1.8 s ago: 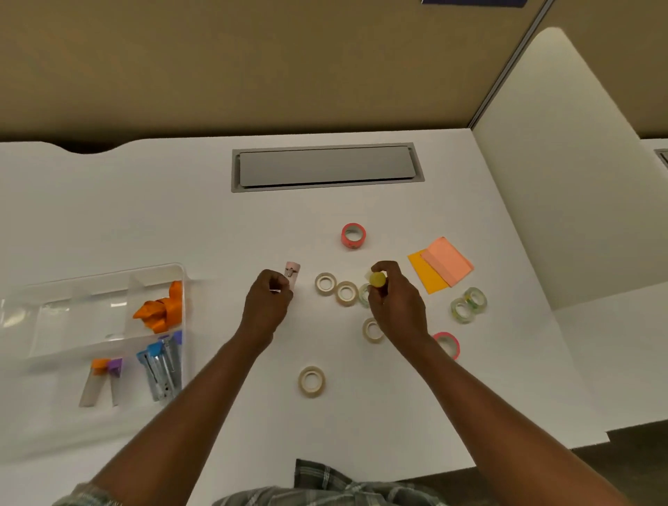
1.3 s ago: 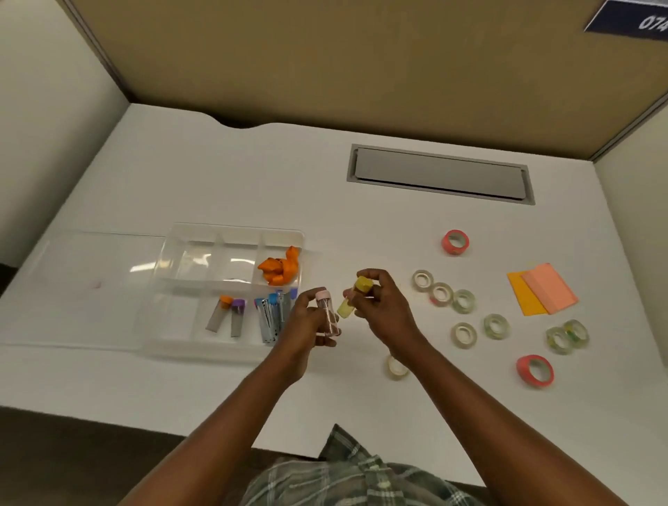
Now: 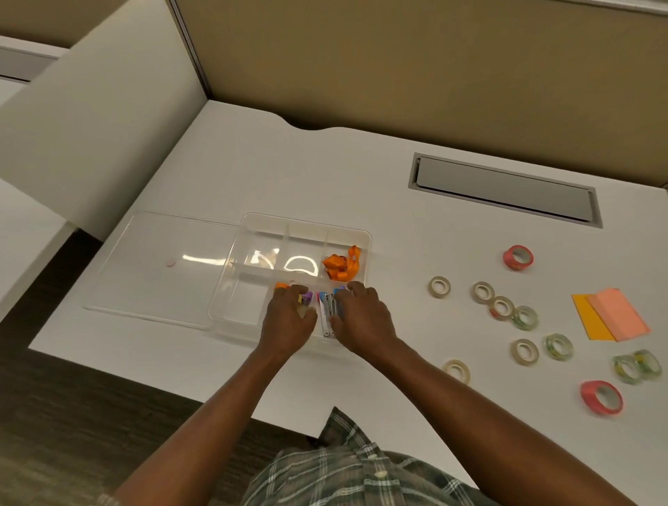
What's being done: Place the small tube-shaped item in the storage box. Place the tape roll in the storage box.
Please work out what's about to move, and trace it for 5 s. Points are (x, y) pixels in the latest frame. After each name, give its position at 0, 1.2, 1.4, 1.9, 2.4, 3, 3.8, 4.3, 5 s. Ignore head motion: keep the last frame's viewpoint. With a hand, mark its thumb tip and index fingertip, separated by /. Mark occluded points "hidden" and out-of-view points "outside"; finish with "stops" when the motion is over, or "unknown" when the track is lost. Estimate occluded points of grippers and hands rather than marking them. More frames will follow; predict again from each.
beige tape roll: (456, 371) hidden hidden (502, 377) (478, 379) (395, 350) hidden hidden (293, 333)
beige tape roll: (524, 352) (524, 352) (524, 352) (524, 352) (483, 341) (430, 328) hidden hidden (288, 302)
left hand: (316, 306)/(307, 290) (436, 354)/(420, 332) (466, 370)/(455, 343) (528, 390)/(522, 361) (505, 384)/(495, 356) (417, 346)/(407, 333) (301, 339)/(288, 303) (326, 323)/(316, 296) (469, 333)/(463, 301)
right hand: (329, 316)/(336, 294) (460, 392)/(448, 357) (470, 393)/(464, 368) (534, 361)/(510, 374) (531, 368)/(514, 344) (444, 317)/(422, 321) (300, 310)/(297, 304) (327, 305)/(328, 285) (538, 351)/(549, 320)

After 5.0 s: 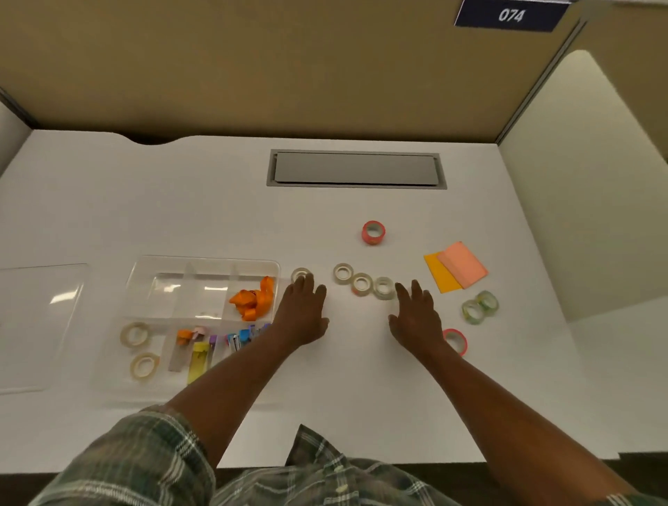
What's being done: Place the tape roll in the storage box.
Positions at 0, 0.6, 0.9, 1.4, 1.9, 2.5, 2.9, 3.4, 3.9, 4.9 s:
beige tape roll: (301, 276) (305, 301) (307, 313) hidden hidden hidden (144, 368) stops
clear tape roll: hidden hidden (374, 326) (259, 298) (150, 337) (154, 339) stops
beige tape roll: (343, 272) (343, 272) (343, 272) (343, 272) (343, 272) (343, 272) (343, 272) (343, 272) (311, 286) (225, 323)
clear tape roll: (384, 287) (384, 287) (384, 287) (384, 287) (384, 287) (384, 287) (384, 287) (382, 287) (383, 322) (246, 296)
left hand: (326, 317)/(320, 287) (325, 325)/(312, 313) (324, 332)/(315, 326) (229, 319)/(230, 314) (131, 364)/(132, 359) (190, 338)/(183, 335) (296, 315)/(289, 309) (345, 315)/(343, 288) (325, 325)/(334, 303) (215, 341)/(206, 319)
right hand: (392, 317)/(400, 285) (403, 327)/(397, 311) (369, 334)/(370, 313) (245, 306)/(253, 286) (133, 348)/(133, 331) (194, 323)/(197, 309) (313, 305)/(317, 292) (383, 319)/(384, 287) (386, 335)/(390, 322) (222, 312)/(231, 283)

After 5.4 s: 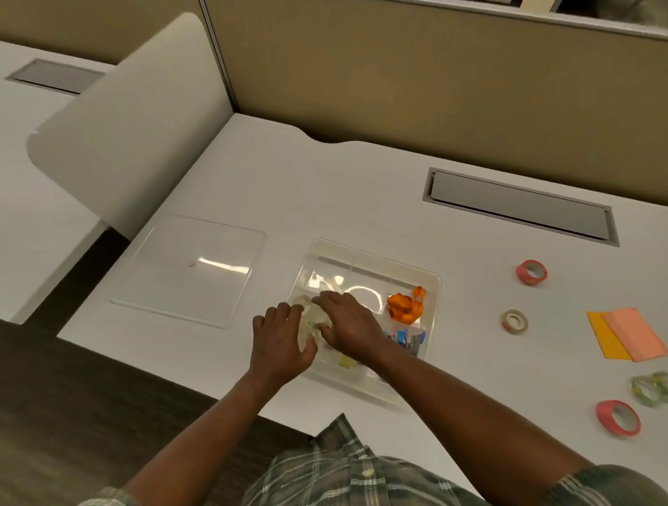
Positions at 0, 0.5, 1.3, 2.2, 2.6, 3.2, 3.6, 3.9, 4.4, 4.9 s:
beige tape roll: (338, 325) (292, 329) stops
beige tape roll: (514, 321) (514, 321) (515, 321) (486, 349) (482, 354) (474, 364) (436, 335) (372, 310) hidden hidden
clear tape roll with green core: (661, 385) (661, 385) (661, 385) (661, 385) (659, 380) (528, 367) (506, 338) (422, 313) (327, 294) (318, 318)
clear tape roll with green core: (646, 390) (646, 390) (646, 390) (646, 390) (639, 385) (492, 370) stops
red tape roll: (618, 417) (618, 417) (608, 410) (540, 339) stops
left hand: (314, 343)/(299, 319) (388, 337)/(381, 312) (522, 377)/(520, 343) (510, 391)/(499, 365) (500, 389)/(497, 380) (483, 370)/(490, 367) (443, 344)/(449, 327) (376, 321)/(377, 303) (311, 339)/(315, 325) (316, 339)/(315, 336)
right hand: (317, 324)/(314, 296) (404, 327)/(406, 303) (609, 419)/(632, 394) (571, 365)/(582, 339) (647, 402)/(648, 377) (530, 373)/(524, 351) (505, 341)/(512, 325) (423, 312)/(422, 301) (331, 293)/(327, 280) (320, 318)/(318, 310)

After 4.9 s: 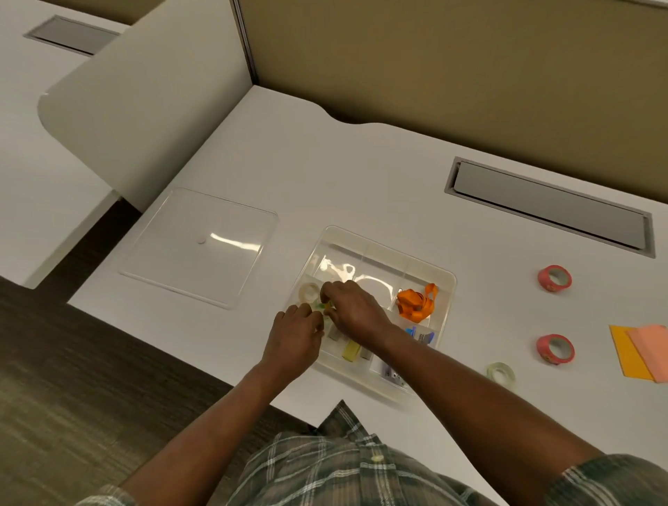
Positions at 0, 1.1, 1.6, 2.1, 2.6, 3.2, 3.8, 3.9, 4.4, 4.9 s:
clear tape roll with green core: (501, 376) (495, 369) (396, 307) (310, 294) (316, 297) stops
red tape roll: (555, 349) (555, 349) (555, 349) (555, 349) (555, 349) (543, 349) (513, 349) (505, 353) (486, 357) (408, 312)
red tape roll: (554, 279) (554, 279) (554, 279) (554, 279) (554, 279) (554, 279) (554, 279) (554, 279) (537, 296) (460, 278)
left hand: (320, 329)/(320, 326) (390, 355)/(365, 320) (388, 362)/(363, 318) (394, 375)/(364, 322) (395, 375)/(362, 318) (474, 377)/(455, 325) (533, 367)/(524, 330) (531, 368)/(516, 333) (522, 371)/(494, 338) (426, 313)/(414, 297)
right hand: (326, 309)/(325, 301) (496, 383)/(500, 358) (385, 320)/(389, 291) (319, 310)/(308, 289) (406, 304)/(410, 284) (549, 360)/(549, 338) (547, 322)/(526, 326) (545, 311)/(548, 300) (539, 304)/(537, 299) (463, 284)/(470, 289)

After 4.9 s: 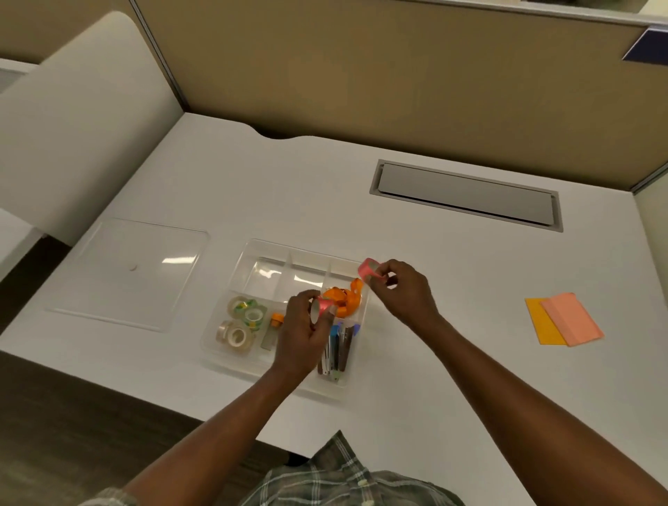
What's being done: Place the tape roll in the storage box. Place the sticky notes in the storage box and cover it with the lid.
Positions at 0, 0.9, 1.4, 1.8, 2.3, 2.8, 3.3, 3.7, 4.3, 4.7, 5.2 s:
red tape roll: (322, 310) (298, 293) (292, 293) stops
red tape roll: (369, 271) (310, 281) stops
pink sticky notes: (575, 318) (575, 318) (575, 318) (575, 318) (566, 310) (528, 323) (501, 320) (464, 325) (488, 324) (468, 333) (459, 334)
pink sticky notes: (552, 316) (552, 316) (552, 316) (552, 316) (553, 311) (549, 311) (545, 312) (524, 326) (526, 310) (499, 332) (490, 335)
orange sticky notes: (543, 322) (543, 322) (543, 322) (543, 322) (546, 322) (529, 328) (554, 335) (584, 343) (584, 343) (553, 330) (538, 330)
left hand: (331, 308)/(322, 295) (304, 291)/(294, 258) (356, 308)/(353, 282) (439, 333)/(437, 307) (473, 352)/(469, 327) (481, 352)/(477, 330) (501, 308)/(492, 306) (462, 312)/(457, 314) (485, 312)/(479, 313) (465, 318)/(456, 294) (458, 321)/(450, 302)
right hand: (366, 276)/(377, 280) (304, 287)/(307, 270) (366, 301)/(369, 286) (478, 330)/(482, 316) (554, 337)/(582, 315) (564, 325)/(555, 325) (522, 320)/(511, 322) (521, 348)/(549, 334) (531, 334)/(521, 333) (521, 330)/(533, 332) (510, 343)/(533, 339)

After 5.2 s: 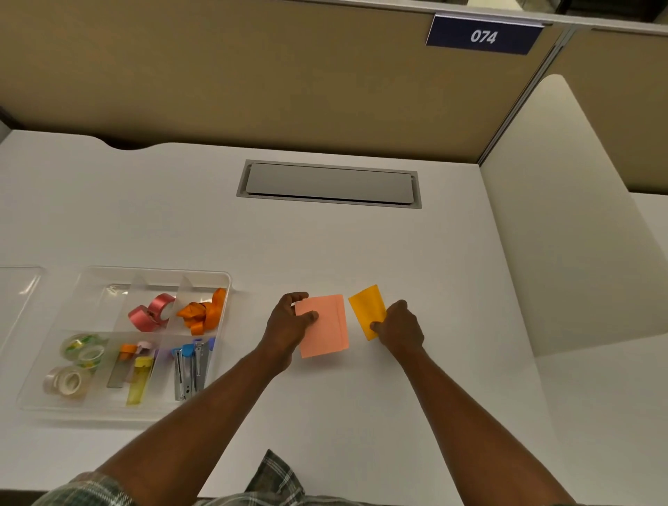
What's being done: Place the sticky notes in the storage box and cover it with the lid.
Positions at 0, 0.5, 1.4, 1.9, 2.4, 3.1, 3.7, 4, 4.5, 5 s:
pink sticky notes: (322, 326) (321, 336) (325, 327) (324, 342) (324, 333) (311, 341) (289, 318) (172, 292) (76, 299) (86, 305)
orange sticky notes: (368, 310) (367, 303) (346, 350) (334, 322) (330, 319) (301, 337) (259, 298) (109, 269) (6, 278) hidden
left hand: (313, 314)/(306, 296) (311, 324)/(307, 307) (324, 314)/(321, 300) (322, 336)/(325, 318) (320, 325)/(317, 311) (293, 345)/(294, 333) (268, 318)/(266, 311) (148, 294)/(152, 288) (54, 301)/(62, 294) (66, 293)/(58, 282)
right hand: (374, 323)/(395, 314) (373, 329)/(380, 307) (350, 321)/(335, 330) (340, 315)/(329, 339) (343, 324)/(333, 324) (332, 344)/(326, 340) (307, 324)/(303, 322) (223, 312)/(234, 296) (182, 325)/(212, 308) (184, 331)/(213, 308)

